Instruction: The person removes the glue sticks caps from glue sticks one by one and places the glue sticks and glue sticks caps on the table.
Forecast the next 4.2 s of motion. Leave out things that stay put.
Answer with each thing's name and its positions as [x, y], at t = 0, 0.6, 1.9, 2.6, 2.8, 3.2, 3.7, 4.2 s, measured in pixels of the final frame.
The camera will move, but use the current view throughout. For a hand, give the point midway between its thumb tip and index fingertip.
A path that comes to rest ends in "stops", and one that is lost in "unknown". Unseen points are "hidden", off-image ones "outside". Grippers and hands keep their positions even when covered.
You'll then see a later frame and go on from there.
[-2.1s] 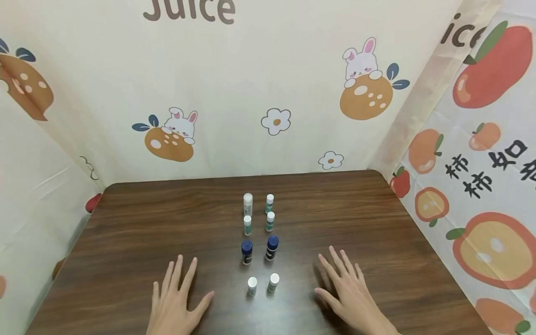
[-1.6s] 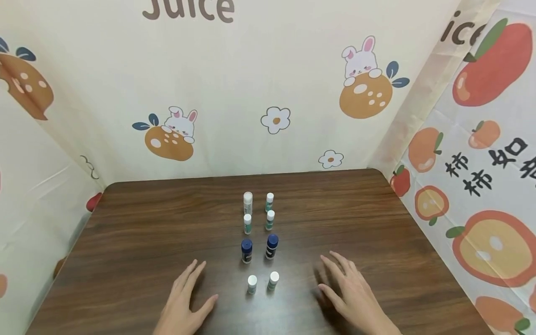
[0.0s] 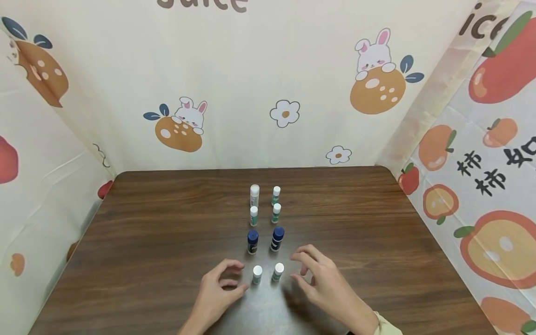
green and white glue stick: [256, 278] [256, 277] [247, 272] stops
right hand: [290, 271] [268, 273] [252, 273] [249, 273] [248, 275] [248, 278] [251, 278] [253, 275]

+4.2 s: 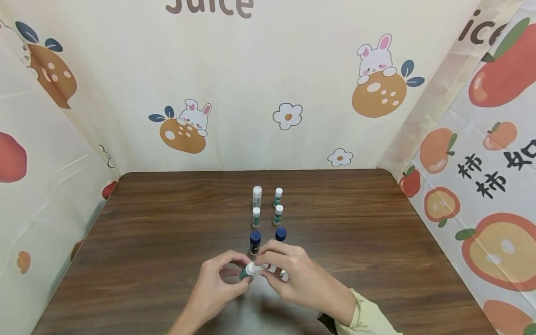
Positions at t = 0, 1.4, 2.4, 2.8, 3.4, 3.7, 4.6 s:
green and white glue stick: [246, 272] [223, 248] [210, 234] [206, 231] [201, 230] stops
translucent white glue stick cap: [265, 267] [289, 275] [310, 279] [314, 280] [322, 290] [326, 294] [327, 295]
left hand: [249, 274] [224, 250] [209, 236] [204, 232] [199, 231] [198, 230] [196, 227]
right hand: [256, 273] [284, 283] [303, 285] [312, 285] [320, 296] [323, 301] [324, 298]

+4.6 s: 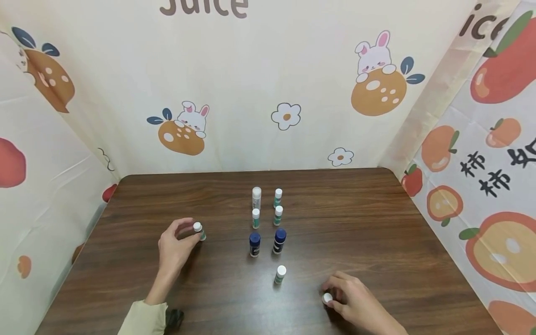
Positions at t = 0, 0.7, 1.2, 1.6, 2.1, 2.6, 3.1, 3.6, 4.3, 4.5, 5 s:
left hand: [195, 229] [197, 238] [216, 249] [233, 260] [249, 269] [260, 272] [271, 274] [279, 277] [281, 275] stops
right hand: [325, 300] [330, 288] [329, 283] [326, 280] [320, 276] [308, 273] [299, 271] [295, 271] [290, 270] [289, 269] [282, 269]

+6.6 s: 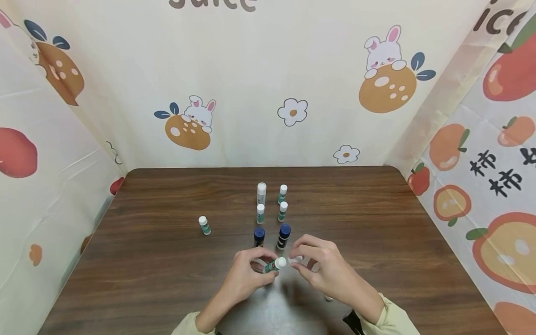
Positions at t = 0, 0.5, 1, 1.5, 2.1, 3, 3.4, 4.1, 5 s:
green and white glue stick: [273, 266] [268, 264] [258, 261] [247, 255] [232, 249] [212, 241] [205, 236] stops
translucent white glue stick cap: [296, 261] [299, 259] [304, 260] [312, 261] [317, 263] [325, 269] [328, 272] [329, 277] [328, 279]
left hand: [279, 270] [272, 267] [260, 263] [248, 259] [233, 253] [212, 244] [205, 238] [202, 236] [196, 238]
right hand: [291, 267] [295, 266] [301, 266] [309, 267] [316, 269] [323, 275] [326, 278] [326, 280] [331, 276]

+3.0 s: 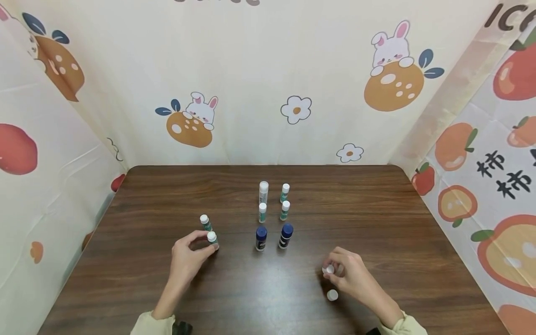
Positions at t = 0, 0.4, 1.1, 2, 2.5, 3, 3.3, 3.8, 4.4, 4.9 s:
left hand: [213, 243] [206, 237] [204, 235] [198, 237] [201, 236] [205, 236] [215, 238] [228, 241] [241, 243] [249, 243]
right hand: [326, 276] [329, 279] [328, 281] [333, 277] [339, 268] [338, 263] [337, 260] [329, 254] [315, 248] [302, 243]

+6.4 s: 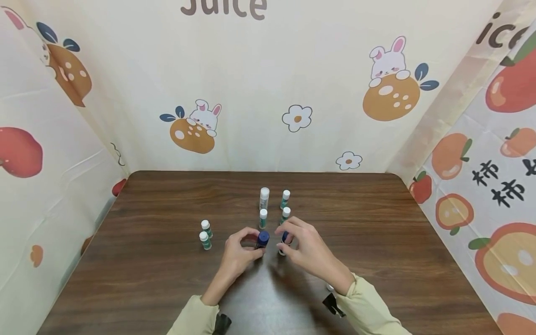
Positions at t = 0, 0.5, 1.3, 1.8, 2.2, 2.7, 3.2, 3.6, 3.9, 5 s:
dark navy glue stick: [260, 246] [260, 245] [257, 247] [257, 249] [257, 251] [256, 252] [248, 254] [241, 253] [231, 254] [210, 253]
dark blue glue stick cap: [264, 237] [265, 238] [267, 240] [269, 243] [270, 245] [274, 245] [283, 247] [290, 249] [297, 250] [318, 258]
left hand: [263, 245] [264, 245] [263, 246] [264, 249] [262, 253] [259, 255] [251, 256] [242, 257] [233, 258] [209, 254]
right hand: [276, 243] [273, 241] [263, 245] [264, 249] [268, 248] [270, 249] [280, 252] [287, 254] [293, 254] [317, 263]

